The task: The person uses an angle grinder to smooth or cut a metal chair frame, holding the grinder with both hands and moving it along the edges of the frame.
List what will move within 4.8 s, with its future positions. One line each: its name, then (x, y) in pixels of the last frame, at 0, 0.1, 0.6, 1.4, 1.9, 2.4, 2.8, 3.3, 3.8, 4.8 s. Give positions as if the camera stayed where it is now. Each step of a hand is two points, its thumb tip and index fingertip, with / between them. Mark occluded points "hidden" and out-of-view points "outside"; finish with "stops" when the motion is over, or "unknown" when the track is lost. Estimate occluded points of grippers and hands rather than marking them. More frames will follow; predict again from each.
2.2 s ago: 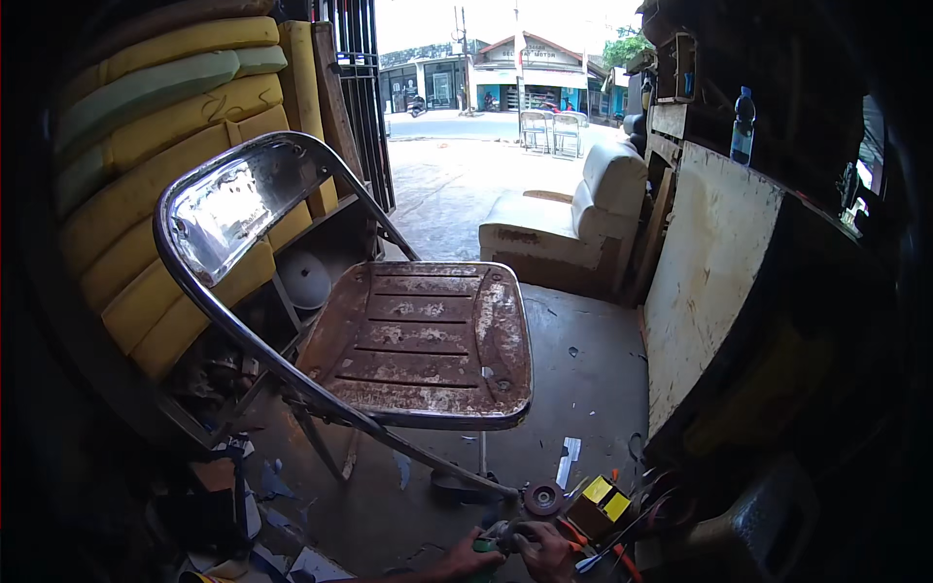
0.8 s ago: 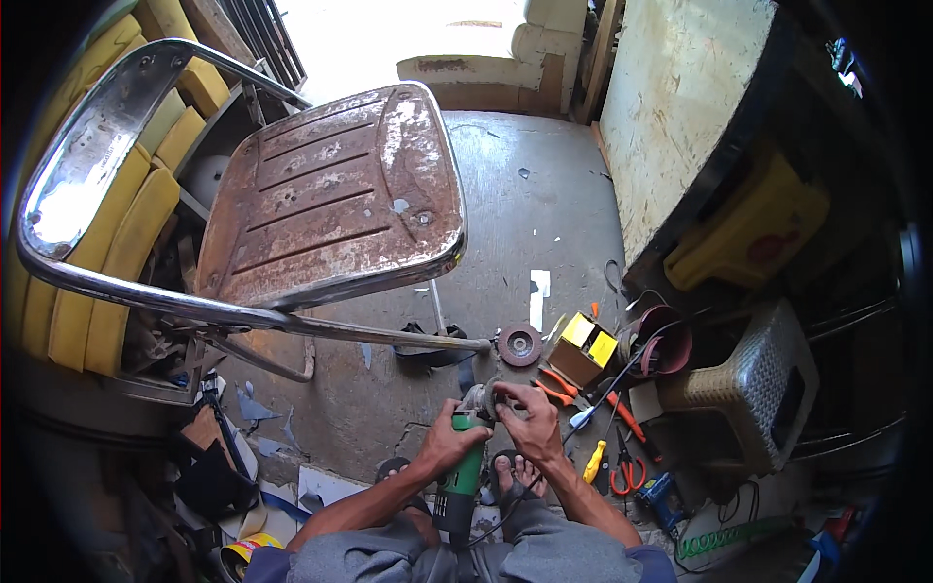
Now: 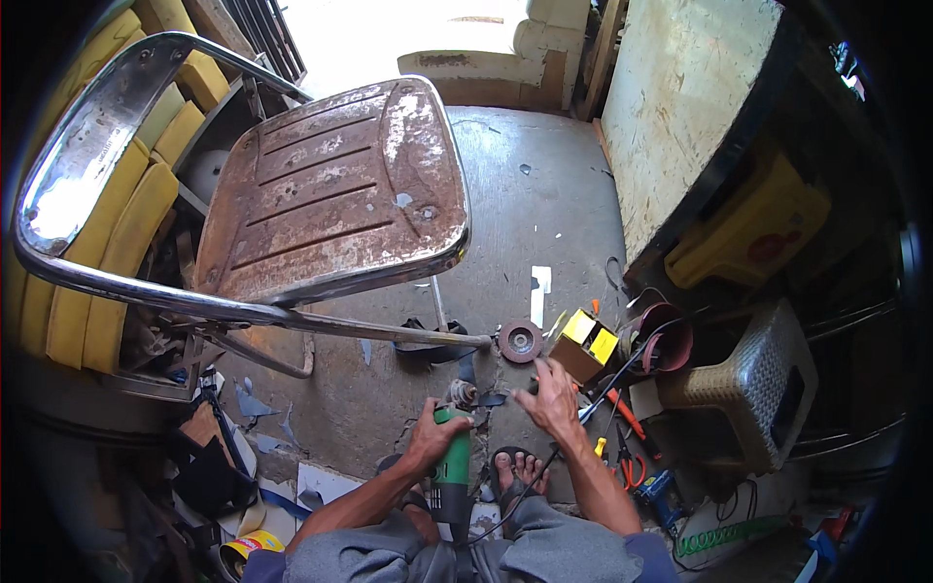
green angle grinder: (455, 458) (455, 457) (455, 463) (460, 467) (457, 467) (463, 467) stops
reddish-brown flap disc: (520, 340) (518, 342) (482, 372) (479, 401) (475, 401) (484, 401) (490, 404) stops
small worn gray grinding disc: (534, 386) hidden hidden hidden (529, 433) (512, 338) stops
small metal lock nut: hidden hidden hidden hidden hidden hidden (507, 412) (489, 404) stops
left hand: (470, 421)/(446, 408) (469, 420)/(449, 406) (468, 425)/(456, 411) (473, 435)/(463, 404) (465, 435)/(454, 403) (476, 437)/(469, 410) (484, 438)/(476, 411) stops
right hand: (517, 395)/(537, 354) (511, 373)/(528, 331) (508, 391)/(501, 372) (497, 438)/(484, 413) (537, 422)/(540, 403) (546, 448)/(548, 441) (517, 414)/(519, 402) (509, 417)/(489, 395) (490, 404)/(509, 402) (515, 414)/(511, 397)

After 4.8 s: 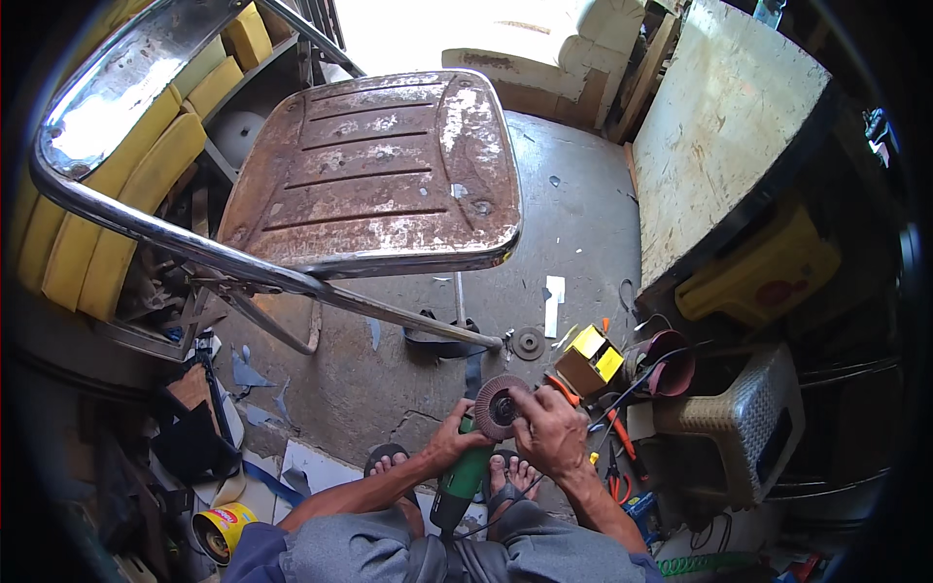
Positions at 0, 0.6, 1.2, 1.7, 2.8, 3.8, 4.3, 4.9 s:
green angle grinder: (466, 469) (467, 467) (464, 468) (466, 467) (522, 410) (559, 391) (484, 387) (433, 383)
reddish-brown flap disc: (503, 407) (505, 405) (505, 407) (506, 406) (551, 334) (562, 317) (443, 331) (392, 324)
small metal lock nut: (504, 408) (505, 407) (505, 408) (507, 407) (554, 334) hidden hidden hidden
left hand: (491, 438)/(481, 410) (491, 437)/(480, 408) (491, 439)/(480, 407) (491, 439)/(478, 407) (530, 410)/(494, 351) (511, 476)/(519, 442) (83, 157)/(42, 175) (108, 176)/(82, 147)
right hand: (524, 418)/(522, 401) (528, 418)/(525, 409) (523, 420)/(519, 405) (523, 420)/(521, 409) (539, 405)/(510, 400) (549, 396)/(551, 382) (463, 405)/(490, 371) (417, 424)/(455, 377)

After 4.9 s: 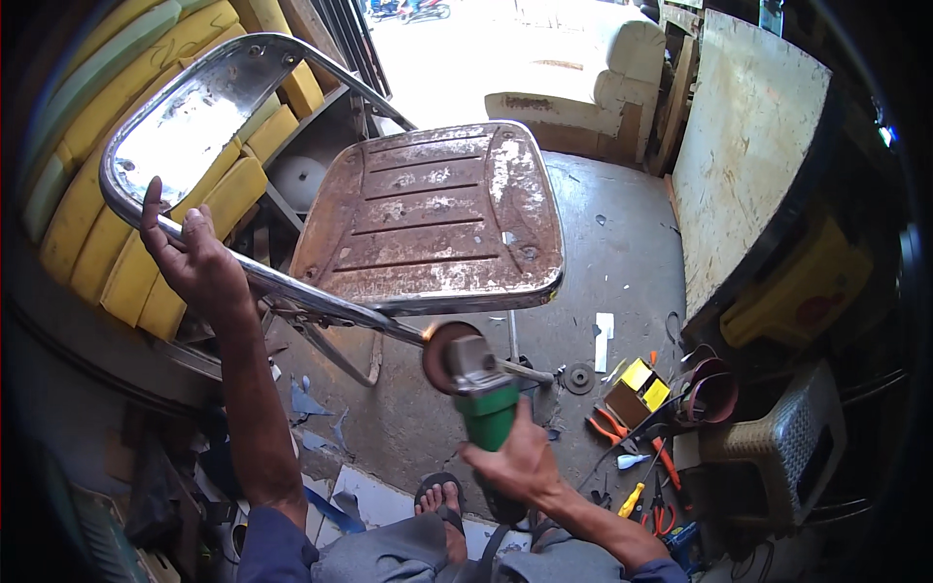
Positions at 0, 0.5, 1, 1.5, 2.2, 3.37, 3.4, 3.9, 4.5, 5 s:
rusty metal folding chair: (367, 216) (373, 210) (374, 207) (375, 206) (371, 214) (366, 219) (368, 218) (336, 243) (316, 239) (306, 239)
green angle grinder: (488, 412) (464, 413) (458, 428) (508, 408) (544, 401) (515, 404) (527, 408) (486, 429) (535, 439) (535, 388)
reddish-brown flap disc: (452, 357) (432, 351) (428, 365) (466, 353) (495, 355) (469, 355) (483, 360) (425, 402) (477, 378) (489, 315)
left hand: (189, 210)/(160, 180) (193, 209)/(170, 179) (194, 207)/(173, 179) (192, 209)/(179, 184) (190, 211)/(188, 191) (186, 223)/(196, 209) (185, 223)/(195, 209) (147, 237)/(137, 213) (159, 249)/(130, 226) (158, 255)/(139, 230)
right hand: (471, 449)/(509, 407) (454, 453)/(494, 402) (457, 456)/(491, 402) (495, 436)/(528, 398) (517, 419)/(539, 389) (493, 431)/(524, 394) (502, 431)/(532, 398) (473, 452)/(485, 415) (521, 473)/(530, 412) (522, 398)/(520, 365)

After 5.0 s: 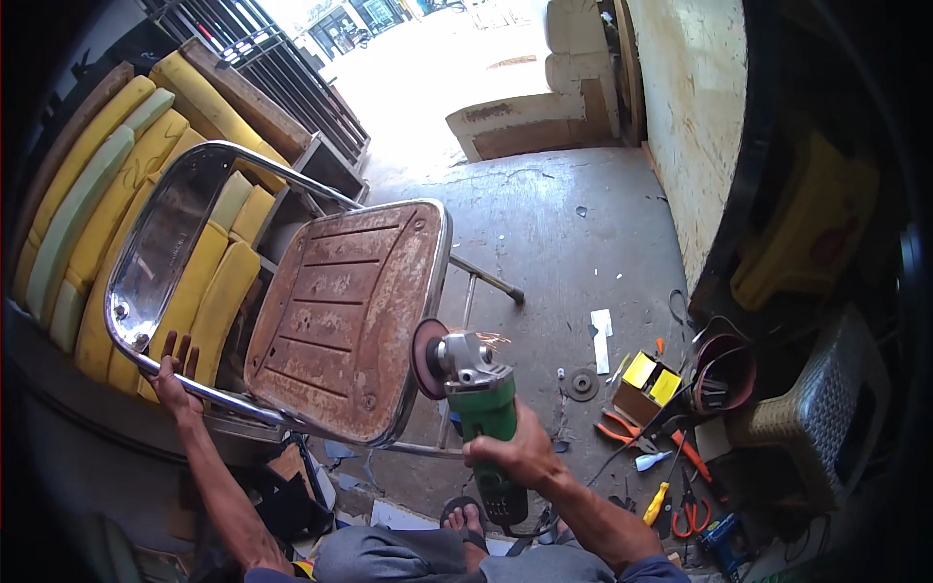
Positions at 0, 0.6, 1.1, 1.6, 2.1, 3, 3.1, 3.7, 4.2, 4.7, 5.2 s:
rusty metal folding chair: (303, 306) (302, 302) (300, 298) (300, 301) (298, 306) (306, 301) (303, 303) (309, 291) (305, 287) (303, 292) (312, 287)
green angle grinder: (488, 418) (497, 374) (501, 380) (504, 380) (501, 365) (525, 290) (523, 298) (516, 395) (504, 306) (507, 298) (516, 244)
reddish-brown flap disc: (430, 359) (441, 308) (450, 317) (449, 320) (446, 307) (466, 239) (462, 246) (452, 342) (449, 255) (445, 257) (467, 211)
left hand: (174, 357)/(154, 340) (175, 355)/(153, 339) (171, 354)/(149, 339) (180, 360)/(155, 353) (211, 381)/(181, 363) (215, 377)/(186, 360) (214, 377)/(185, 360) (211, 363)/(200, 360) (215, 363)/(204, 358) (213, 367)/(201, 364) (217, 359)/(211, 358)
right hand: (470, 431)/(475, 397) (475, 391)/(479, 366) (483, 397)/(489, 375) (486, 395)/(491, 375) (486, 377)/(491, 357) (511, 294)/(508, 296) (511, 298)/(508, 300) (499, 413)/(504, 378) (488, 330)/(509, 298) (498, 321)/(512, 284) (511, 288)/(529, 253)

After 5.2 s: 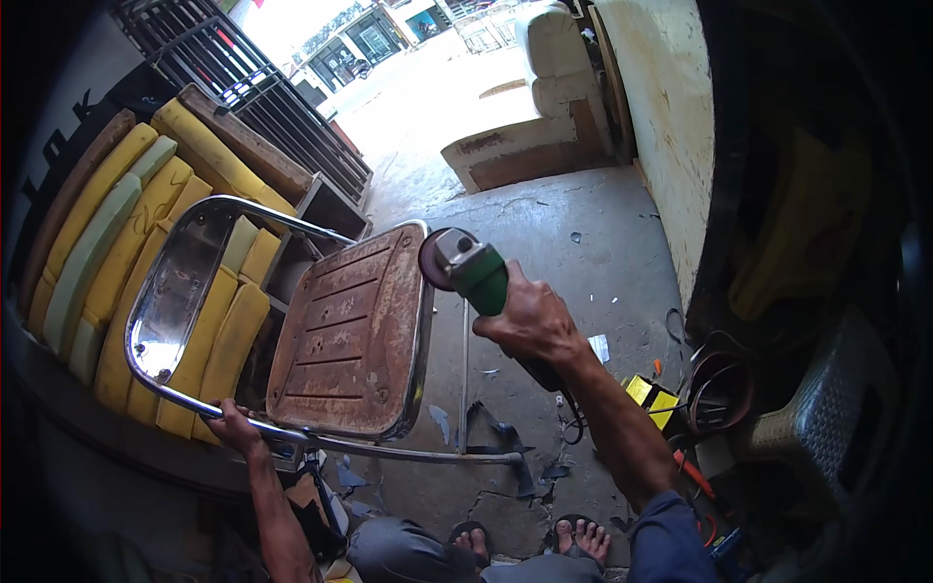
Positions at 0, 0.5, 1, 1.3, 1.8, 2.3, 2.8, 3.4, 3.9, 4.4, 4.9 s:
rusty metal folding chair: (309, 332) (305, 329) (310, 337) (304, 345) (297, 348) (285, 356) (272, 368) (264, 379) (259, 377) (248, 377) (242, 377)
green angle grinder: (488, 287) (483, 344) (448, 212) (458, 235) (443, 313) (410, 403) (408, 421) (378, 419) (342, 417) (321, 403) (326, 408)
reddish-brown flap disc: (440, 259) (442, 293) (409, 225) (416, 251) (397, 323) (367, 396) (368, 411) (347, 409) (315, 412) (299, 407) (301, 409)
left hand: (224, 400)/(218, 399) (221, 398)/(217, 400) (233, 406)/(231, 406) (236, 405)/(234, 405) (236, 400)/(231, 402) (237, 397)/(231, 398) (238, 394)/(234, 401) (239, 390)/(241, 401) (242, 389)/(243, 399) (236, 391)/(239, 399) (231, 390)/(235, 399)
right hand: (484, 331)/(503, 294) (465, 368)/(491, 333) (456, 243)/(469, 200) (471, 267)/(476, 218) (459, 361)/(475, 295) (425, 454)/(441, 384) (412, 474)/(439, 401) (379, 469)/(402, 398) (344, 458)/(357, 396) (321, 445)/(341, 388) (330, 446)/(337, 384)

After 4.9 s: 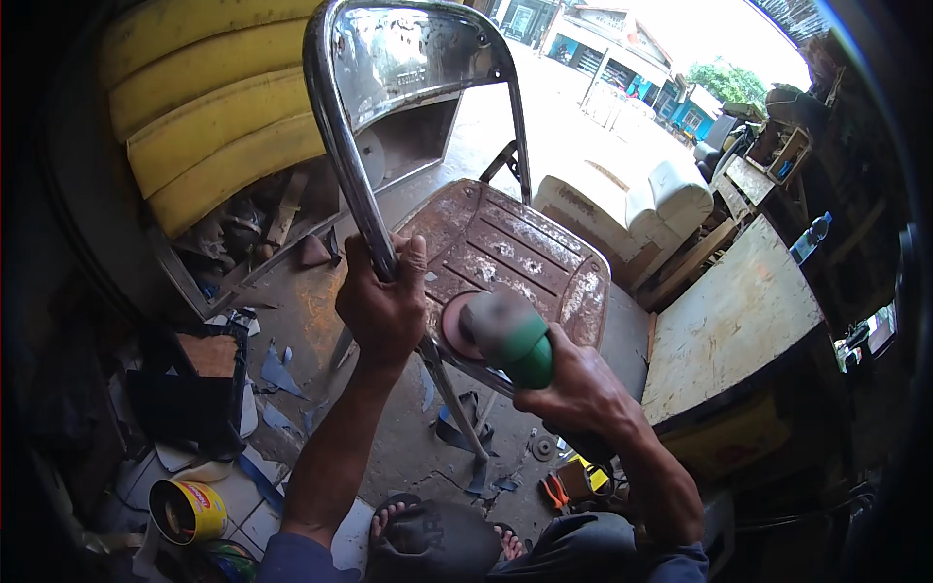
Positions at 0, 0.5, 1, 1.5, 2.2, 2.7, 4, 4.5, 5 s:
rusty metal folding chair: (464, 248) (481, 254) (529, 229) (520, 216) (526, 218) (526, 221) (525, 233) (525, 228) (516, 223)
green angle grinder: (525, 353) (635, 436) (641, 374) (615, 352) (610, 354) (597, 352) (675, 357) (664, 358) (628, 358)
reddish-brown flap disc: (465, 325) (627, 378) (645, 321) (620, 295) (619, 296) (601, 294) (650, 311) (659, 310) (633, 307)
left hand: (418, 240)/(394, 248) (435, 245)/(413, 250) (500, 153)/(472, 155) (495, 145)/(462, 149) (497, 151)/(468, 146) (511, 154)/(478, 151) (502, 180)/(470, 164) (495, 174)/(464, 160) (485, 158)/(453, 160)
right hand: (524, 394)/(545, 338) (612, 455)/(653, 427) (615, 395)/(659, 372) (594, 373)/(635, 354) (586, 372)/(636, 349) (570, 374)/(621, 349) (653, 375)/(686, 355) (646, 378)/(682, 357) (606, 384)/(652, 358)

